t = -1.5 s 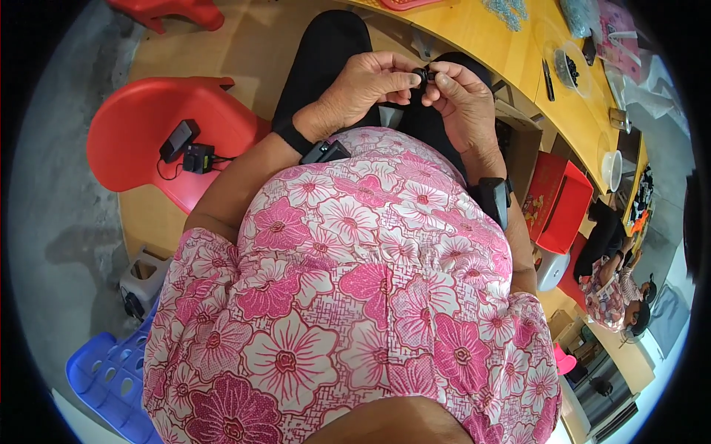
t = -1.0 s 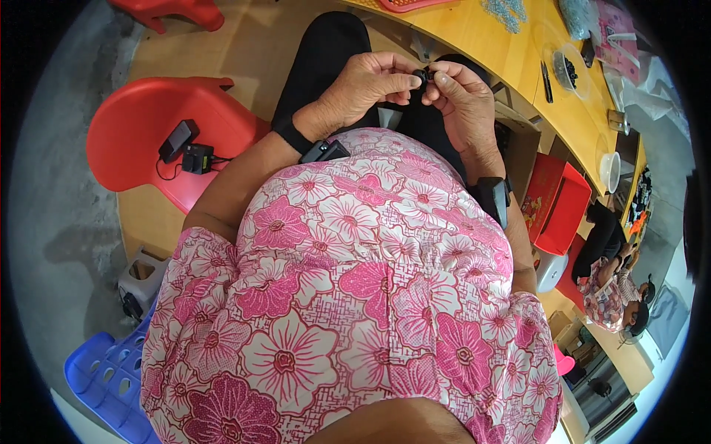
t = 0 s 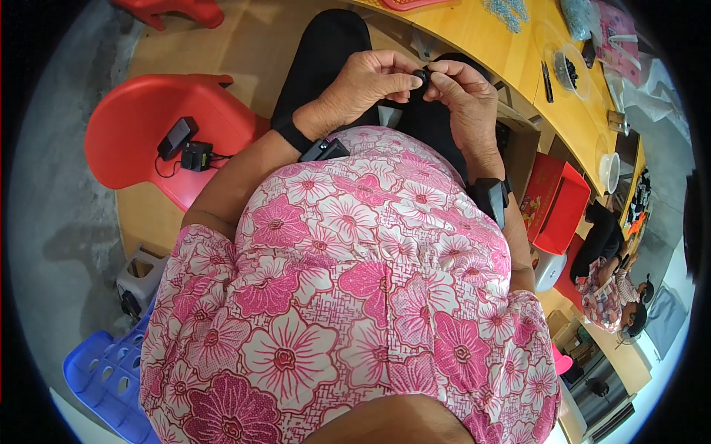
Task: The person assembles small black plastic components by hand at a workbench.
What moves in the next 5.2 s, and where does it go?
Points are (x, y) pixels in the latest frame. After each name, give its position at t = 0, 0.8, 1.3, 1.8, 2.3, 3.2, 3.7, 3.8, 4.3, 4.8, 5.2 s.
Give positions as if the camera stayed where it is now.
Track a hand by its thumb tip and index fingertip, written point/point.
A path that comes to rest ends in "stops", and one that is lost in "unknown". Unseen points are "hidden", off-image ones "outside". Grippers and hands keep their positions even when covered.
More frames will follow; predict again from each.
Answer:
left hand: (415, 82)/(417, 76) (413, 79)/(416, 75) (413, 77)/(418, 75) (411, 78)/(416, 75) (410, 76)/(415, 76) (410, 76)/(416, 73) (414, 76)/(418, 67) (414, 74)/(418, 65) (416, 71)/(420, 60) (413, 71)/(415, 62) (414, 74)/(415, 66)

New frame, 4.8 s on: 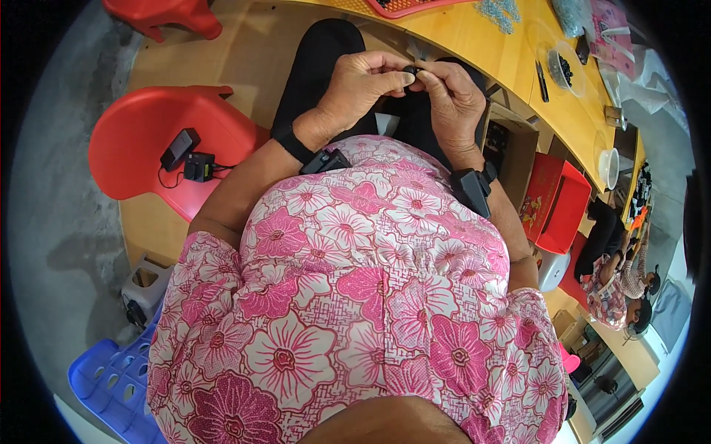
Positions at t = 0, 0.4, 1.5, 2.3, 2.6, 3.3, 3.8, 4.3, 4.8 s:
right hand: (424, 74)/(424, 69) (423, 77)/(421, 71) (422, 73)/(417, 66) (427, 69)/(417, 61) (428, 65)/(412, 75) (420, 69)/(407, 74) (420, 71)/(405, 74) (419, 69)/(401, 82) (414, 71)/(398, 84)

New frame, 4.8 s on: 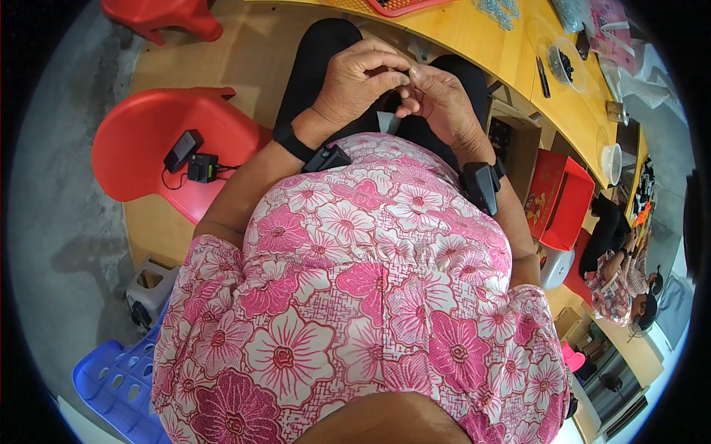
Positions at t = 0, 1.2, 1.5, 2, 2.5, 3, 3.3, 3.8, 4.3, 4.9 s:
black plastic ring housing: (405, 72) (409, 72) (409, 73) (405, 73) (404, 73) (404, 73) (405, 74) (407, 73) (414, 73) (443, 64)
left hand: (402, 78)/(404, 67) (406, 78)/(405, 68) (405, 80)/(405, 70) (402, 81)/(400, 72) (402, 82)/(399, 73) (401, 79)/(399, 72) (404, 83)/(403, 73) (406, 81)/(406, 70) (410, 80)/(413, 62) (410, 76)/(419, 69)
right hand: (415, 69)/(400, 83) (426, 66)/(410, 80) (423, 68)/(408, 83) (418, 69)/(411, 69) (418, 68)/(411, 71) (418, 70)/(408, 75) (422, 72)/(405, 77) (423, 70)/(409, 85) (428, 66)/(410, 83) (409, 76)/(397, 80)

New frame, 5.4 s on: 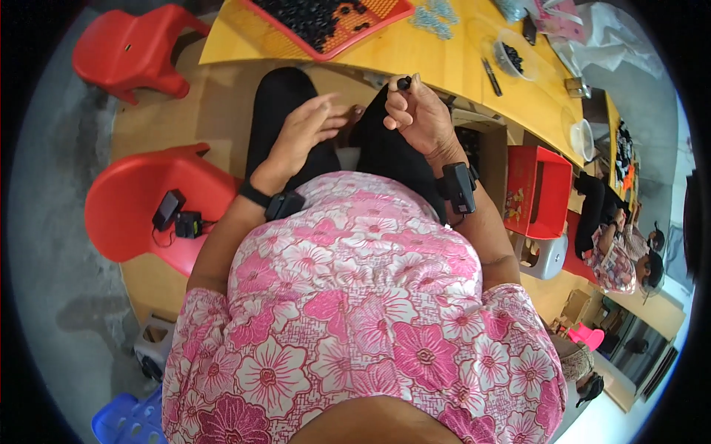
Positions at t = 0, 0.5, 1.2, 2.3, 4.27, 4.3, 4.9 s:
black plastic ring housing: hidden hidden (363, 13) (353, 42) (352, 111) (352, 111) (355, 101)
left hand: (327, 105)/(339, 99) (319, 116)/(331, 109) (328, 117)/(345, 109) (324, 100)/(340, 91) (353, 118)/(356, 109) (353, 119)/(356, 110) (352, 108)/(358, 99)
right hand: (418, 77)/(393, 89) (513, 47)/(511, 51) (372, 8)/(365, 3) (354, 47)/(351, 32) (417, 43)/(419, 40) (416, 43)/(419, 39) (415, 52)/(418, 48)

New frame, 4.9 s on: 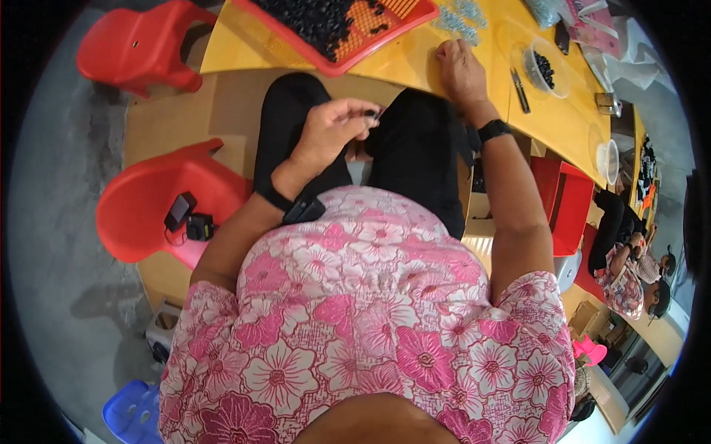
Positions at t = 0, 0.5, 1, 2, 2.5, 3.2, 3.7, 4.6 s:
black plastic ring housing: (370, 113) (377, 115) (380, 115) (401, 88) (412, 82) (401, 105) (395, 101) (357, 115)
left hand: (367, 121)/(374, 110) (373, 121)/(380, 110) (378, 123)/(383, 111) (400, 97)/(403, 89) (413, 90)/(414, 79) (400, 111)/(403, 97) (394, 108)/(396, 96) (356, 122)/(354, 113)
right hand: (439, 55)/(443, 51) (432, 60)/(437, 56) (429, 62)/(431, 56) (429, 69)/(424, 58) (428, 81)/(427, 64) (413, 102)/(408, 87) (409, 96)/(398, 100) (390, 21)/(388, 18)

